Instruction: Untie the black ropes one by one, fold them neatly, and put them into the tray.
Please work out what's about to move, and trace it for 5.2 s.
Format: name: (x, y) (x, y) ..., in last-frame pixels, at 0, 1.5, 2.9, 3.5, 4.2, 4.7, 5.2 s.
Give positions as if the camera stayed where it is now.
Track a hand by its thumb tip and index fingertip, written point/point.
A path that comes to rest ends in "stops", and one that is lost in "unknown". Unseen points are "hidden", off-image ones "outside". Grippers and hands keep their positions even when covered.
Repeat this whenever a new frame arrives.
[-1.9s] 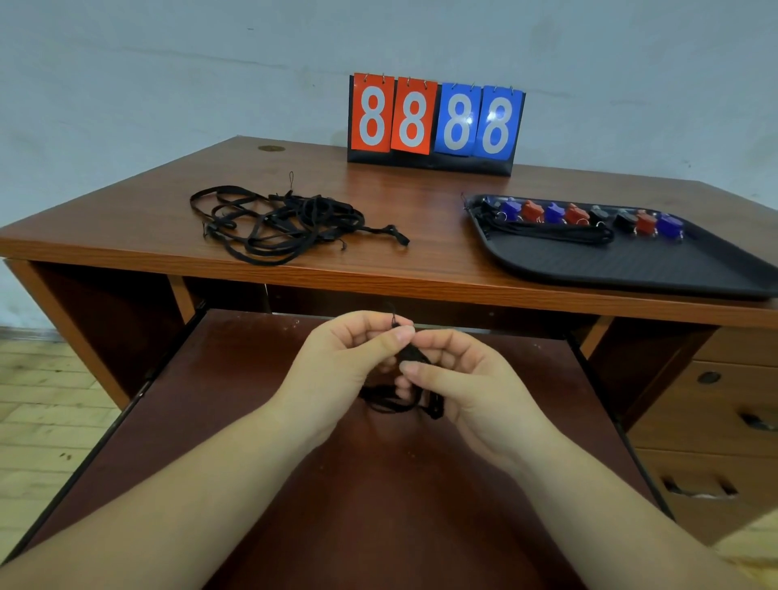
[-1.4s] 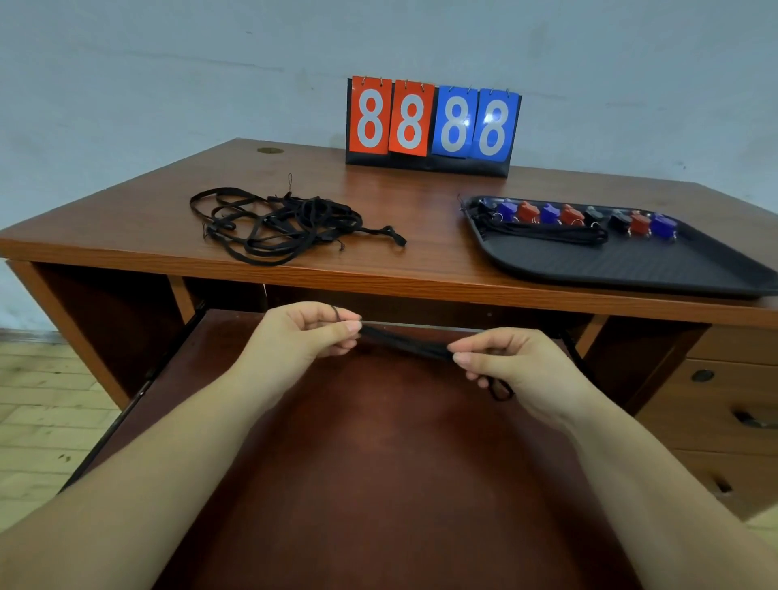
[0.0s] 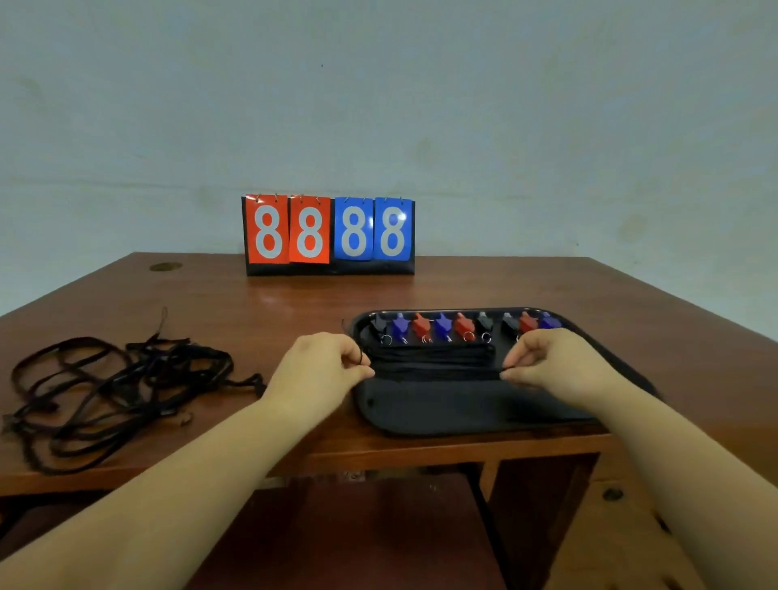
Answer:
black lanyard rope: hidden (224, 401) (264, 366) (293, 360) (332, 379) (341, 421) outside
left hand: (371, 365)/(363, 368) (209, 403)/(226, 371) (208, 376)/(216, 389) (190, 364)/(186, 399) (255, 355)/(265, 348) (316, 402)/(315, 405) (232, 514)/(236, 523)
right hand: (501, 374)/(505, 369) (264, 388)/(268, 393) (315, 343)/(317, 373) (378, 335)/(378, 370) (382, 334)/(377, 367) (382, 402)/(379, 439) (249, 547)/(255, 542)

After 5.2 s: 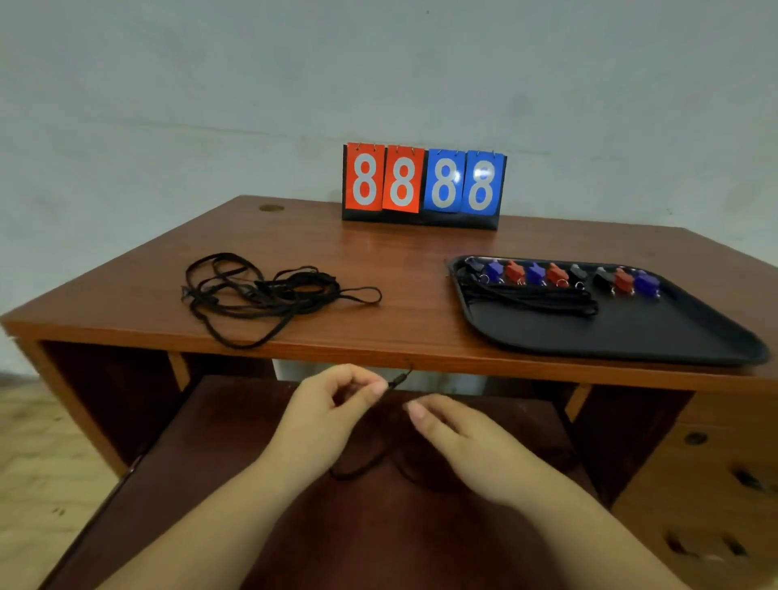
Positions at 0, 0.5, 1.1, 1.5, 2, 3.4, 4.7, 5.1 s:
black lanyard rope: (389, 448) (423, 477) (416, 498) (407, 484) (397, 445) (387, 441) (384, 450) (375, 444)
left hand: (383, 384)/(389, 390) (407, 418)/(416, 425) (419, 440)/(424, 470) (397, 407)/(410, 410) (351, 367)/(360, 386) (389, 405)/(390, 428) (380, 401)/(381, 424) (356, 384)/(359, 407)
right hand: (406, 403)/(396, 410) (408, 419)/(416, 416) (419, 414)/(411, 430) (395, 435)/(380, 415) (407, 442)/(397, 464) (392, 443)/(389, 443) (392, 448)/(371, 460) (404, 471)/(397, 475)

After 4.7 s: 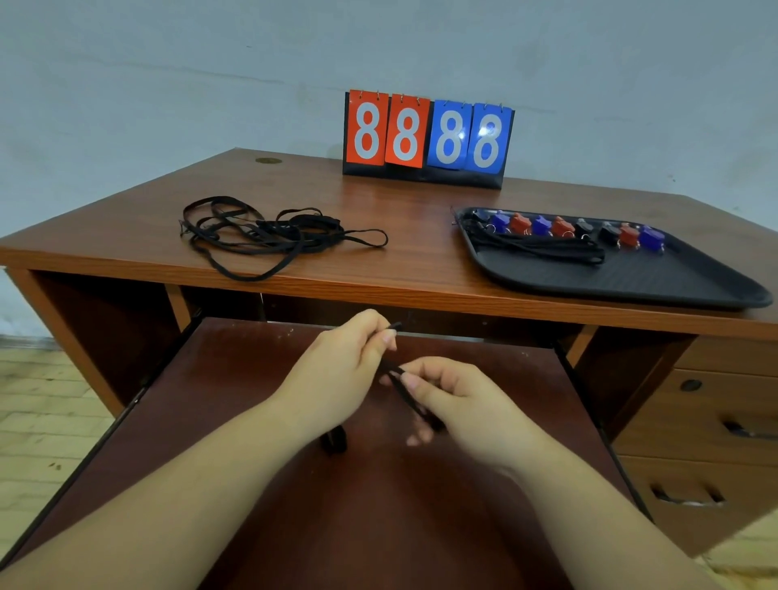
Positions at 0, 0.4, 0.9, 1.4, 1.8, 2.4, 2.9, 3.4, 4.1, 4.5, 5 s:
black lanyard rope: (394, 375) (384, 371) (413, 373) (402, 418) (420, 431) (437, 433) (439, 415) (401, 325) (488, 243) (579, 224) (568, 228)
left hand: (390, 329)/(391, 351) (365, 313)/(368, 335) (406, 360)/(406, 383) (416, 352)/(435, 348) (427, 365)/(427, 362) (417, 356)/(433, 349) (397, 334)/(406, 338) (335, 297)/(336, 296) (379, 259)/(385, 253) (487, 238)/(498, 237) (490, 240)/(485, 231)
right hand: (402, 373)/(381, 383) (413, 397)/(406, 399) (454, 342)/(453, 320) (439, 347)/(446, 323) (434, 354)/(435, 332) (425, 357)/(411, 335) (406, 366)/(402, 356) (461, 345)/(451, 342) (563, 262)/(560, 250) (620, 258)/(615, 255) (600, 260)/(607, 252)

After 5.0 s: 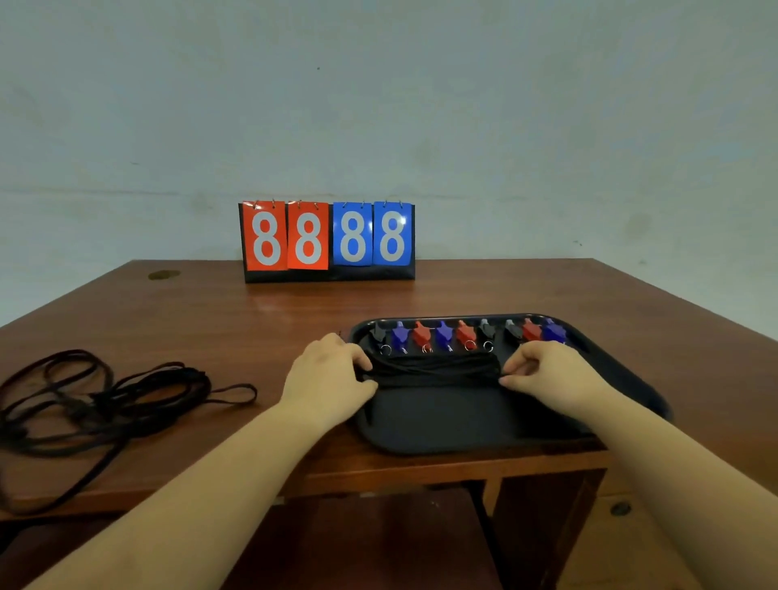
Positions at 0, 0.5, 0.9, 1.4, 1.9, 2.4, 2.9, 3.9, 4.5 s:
black lanyard rope: (438, 382) (420, 400) stops
black lanyard rope: hidden hidden (174, 401) (198, 394) (275, 382) (265, 388) (288, 367) outside outside
left hand: (376, 376)/(373, 363) (253, 377)/(255, 369) (174, 415)/(188, 392) (224, 408)/(242, 360) (228, 382)/(240, 401) (251, 383)/(257, 403) (200, 370)/(203, 403) (217, 543)/(227, 539) outside
right hand: (499, 381)/(503, 373) (384, 384)/(388, 368) (219, 419)/(235, 363) (225, 381)/(229, 369) (391, 366)/(394, 364) (268, 375)/(274, 397) (362, 338)/(358, 365) (190, 548)/outside outside

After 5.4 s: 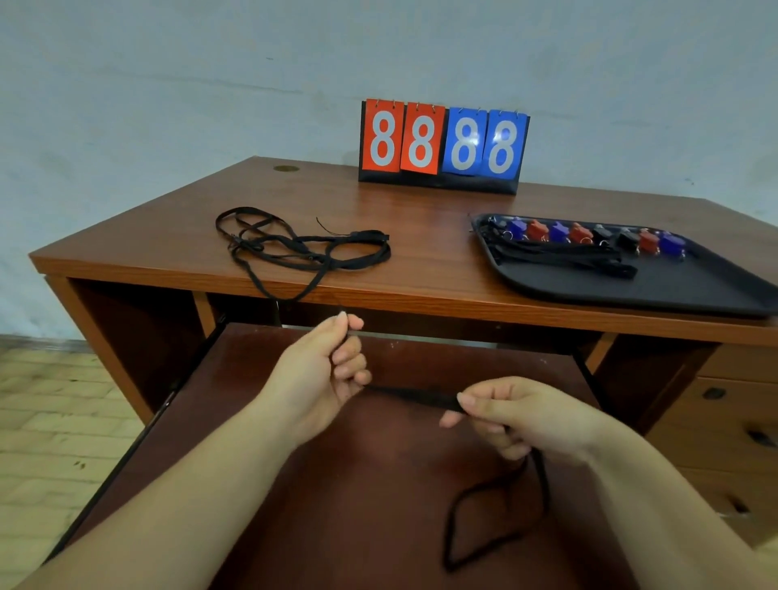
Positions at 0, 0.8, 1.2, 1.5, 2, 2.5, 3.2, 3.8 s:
black lanyard rope: (456, 403) (416, 390) (415, 397) (419, 409) (425, 410) (410, 404) (423, 362) (495, 285)
left hand: (345, 313)/(363, 324) (349, 347)/(358, 366) (411, 361)/(421, 349) (418, 371)/(424, 364) (430, 376)/(442, 352) (416, 369)/(423, 365) (356, 336)/(357, 334) (412, 288)/(414, 280)
right hand: (455, 396)/(442, 424) (503, 372)/(496, 365) (458, 362)/(436, 359) (436, 376)/(427, 343) (429, 381)/(427, 375) (413, 405)/(409, 372) (489, 377)/(487, 370) (597, 287)/(589, 268)

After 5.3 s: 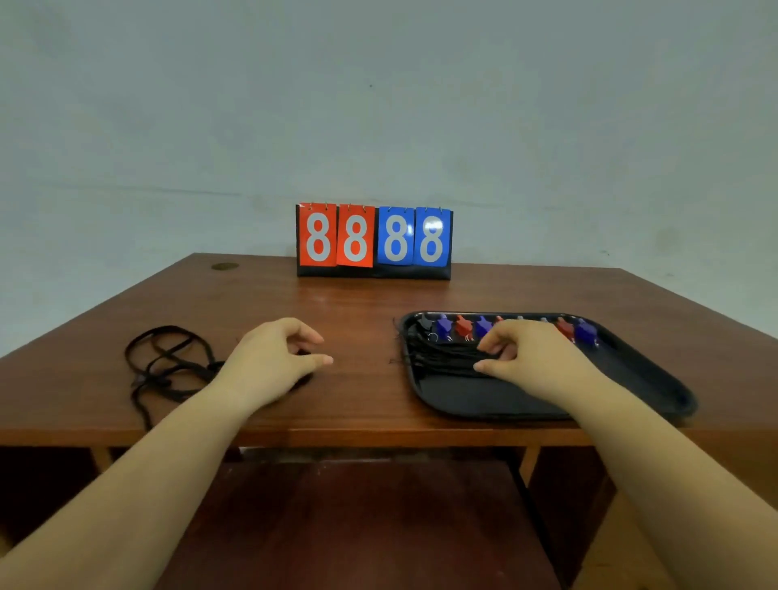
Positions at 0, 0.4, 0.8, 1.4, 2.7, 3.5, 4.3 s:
black lanyard rope: hidden (261, 378) (275, 379) (311, 339) (323, 336) (355, 338) (338, 349)
black lanyard rope: (170, 362) (170, 362) (170, 362) (181, 350) (184, 347) (177, 345) (177, 345)
left hand: (335, 356)/(326, 340) (244, 396)/(247, 377) (252, 386)/(258, 382) (233, 350)/(236, 350) (254, 308)/(249, 341) (367, 354)/(370, 359) (335, 330)/(332, 364)
right hand: (472, 365)/(475, 348) (288, 398)/(288, 353) (299, 379)/(304, 381) (393, 297)/(393, 299) (379, 332)/(376, 337) (396, 306)/(377, 301) (341, 336)/(351, 370)

